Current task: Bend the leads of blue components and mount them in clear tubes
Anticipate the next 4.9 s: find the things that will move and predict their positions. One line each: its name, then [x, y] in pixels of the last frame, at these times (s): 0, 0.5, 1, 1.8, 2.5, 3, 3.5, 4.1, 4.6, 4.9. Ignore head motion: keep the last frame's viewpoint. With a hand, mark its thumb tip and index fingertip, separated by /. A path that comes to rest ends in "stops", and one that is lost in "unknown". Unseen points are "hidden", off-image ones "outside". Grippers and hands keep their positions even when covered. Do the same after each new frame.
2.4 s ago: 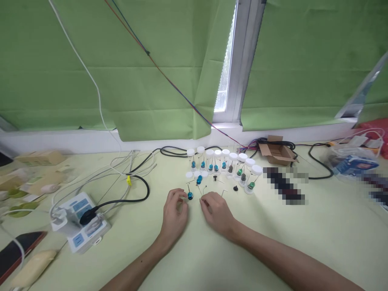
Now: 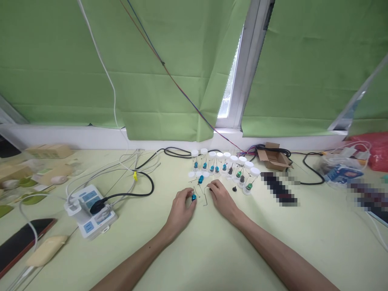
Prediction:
left hand: [194, 199]/[195, 192] [195, 199]/[198, 200] [197, 195]/[193, 198] [195, 191]/[193, 194] [197, 197]/[197, 197] [195, 201]/[196, 194] [192, 201]/[195, 193] stops
right hand: [213, 190]/[205, 187] [215, 191]/[204, 189] [211, 192]/[204, 192] [210, 193]/[201, 191] [210, 192]/[203, 193] [211, 192]/[204, 190] [241, 144]/[239, 140] [233, 156]/[228, 146] [233, 157]/[229, 152] [234, 152]/[232, 147]

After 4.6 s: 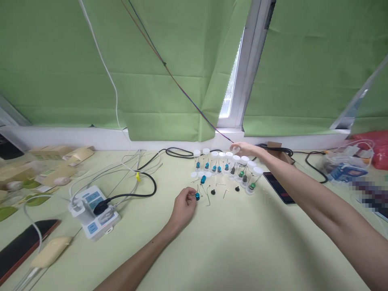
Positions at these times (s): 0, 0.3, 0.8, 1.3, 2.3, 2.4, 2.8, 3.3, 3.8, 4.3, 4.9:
blue component with wire leads: [198, 196] [197, 196] [199, 197] [200, 200] [200, 200] [200, 200] [200, 200] [200, 200] [200, 201] [209, 168] [208, 173]
clear plastic tube: [235, 150] [238, 148] [209, 146] [186, 181] [185, 185] [185, 186] [189, 196] [185, 197] [185, 198] [188, 199] [191, 201]
clear plastic tube: hidden hidden [205, 149] [181, 179] stops
left hand: [195, 199]/[197, 194] [195, 199]/[197, 194] [196, 200]/[200, 196] [188, 195]/[191, 193] [188, 195]/[186, 189] [188, 193]/[186, 188] [195, 194]/[195, 191] [192, 193]/[189, 194] [194, 194]/[191, 194] [195, 197]/[195, 196] [198, 200]/[198, 197]
right hand: [235, 156]/[230, 151] [236, 152]/[233, 147] [213, 148]/[208, 140] [186, 182]/[181, 176] [192, 175]/[180, 155] [192, 174]/[182, 153] [188, 186]/[182, 164] [201, 195]/[194, 194] [201, 193]/[202, 198] [219, 156]/[218, 158] [215, 156]/[215, 160]

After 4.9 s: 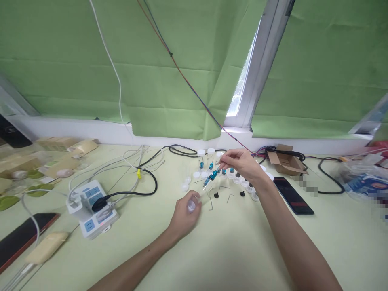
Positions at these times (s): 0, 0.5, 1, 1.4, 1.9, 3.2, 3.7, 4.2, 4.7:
blue component with wire leads: [213, 175] [207, 183] [204, 189] [202, 190] [202, 191] [201, 200] [201, 203] [200, 204] [193, 194]
left hand: [201, 202]/[200, 200] [200, 202]/[199, 200] [201, 202]/[200, 199] [201, 201]/[199, 199] [201, 201]/[199, 199] [203, 205]/[202, 205] [202, 208]/[202, 208] [202, 208]/[202, 209] [199, 198]/[195, 199]
right hand: [221, 158]/[221, 162] [217, 168]/[218, 171] [213, 174]/[216, 177] [211, 175]/[216, 177] [215, 171]/[218, 174] [219, 189]/[216, 185] [220, 193]/[218, 189] [219, 195]/[218, 190] [214, 193]/[214, 193]

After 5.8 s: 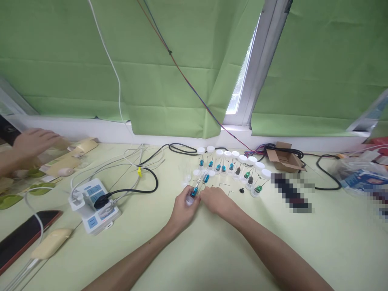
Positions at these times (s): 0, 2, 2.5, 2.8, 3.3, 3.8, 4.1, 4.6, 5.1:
thin bent wire: hidden hidden hidden hidden hidden hidden [207, 188] [216, 176] [212, 185]
right hand: [209, 200]/[204, 201] [209, 200]/[205, 200] [214, 200]/[209, 198] [210, 204]/[206, 204] [210, 204]/[205, 204] [214, 198]/[211, 200] [220, 190]/[219, 194] [226, 171]/[227, 174] [223, 180]/[223, 184]

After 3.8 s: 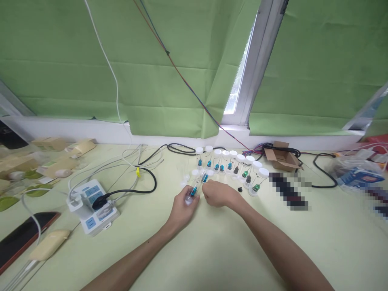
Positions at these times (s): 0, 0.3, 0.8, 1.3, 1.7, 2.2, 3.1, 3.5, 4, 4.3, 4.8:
thin bent wire: hidden [206, 187] [214, 175] [210, 185] [207, 186] [198, 180] [199, 184] [199, 185] [199, 185] hidden hidden
left hand: [198, 196]/[194, 198] [198, 196]/[195, 197] [198, 198]/[197, 199] [201, 200]/[201, 200] [202, 201]/[202, 200] [198, 194]/[196, 195] [199, 195]/[196, 196] stops
right hand: [213, 198]/[209, 200] [218, 190]/[217, 193] [224, 170]/[225, 174] [221, 180]/[221, 184] [216, 179]/[216, 183] [213, 175]/[208, 172] [215, 179]/[211, 177] [212, 180]/[212, 176] [212, 170]/[217, 172] [207, 170]/[212, 175] [205, 173]/[211, 175]

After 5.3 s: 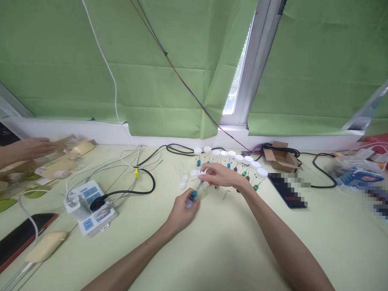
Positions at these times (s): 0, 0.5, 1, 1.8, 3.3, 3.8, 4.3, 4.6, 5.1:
blue component with wire leads: [193, 196] [193, 196] [193, 195] [192, 194] [193, 197] [192, 195] [191, 194] [192, 195] [211, 174]
clear plastic tube: [194, 194] [194, 193] [194, 193] [192, 192] [194, 193] [193, 193] [192, 192] [193, 192] [212, 172]
white tube cap: [203, 174] [201, 176] [200, 176] [199, 174] [203, 173] [201, 173] [199, 173] [200, 173] [216, 159]
left hand: [198, 200]/[196, 203] [198, 199]/[195, 202] [198, 199]/[196, 201] [197, 198]/[194, 200] [199, 199]/[196, 202] [199, 198]/[196, 200] [200, 198]/[196, 200] [200, 198]/[197, 200] [200, 197]/[199, 193]
right hand: [200, 177]/[204, 179] [192, 176]/[203, 182] [192, 180]/[202, 183] [194, 174]/[200, 180] [198, 172]/[205, 179] [193, 175]/[198, 180] [190, 181]/[196, 180] [192, 181]/[198, 182] [208, 165]/[216, 164]

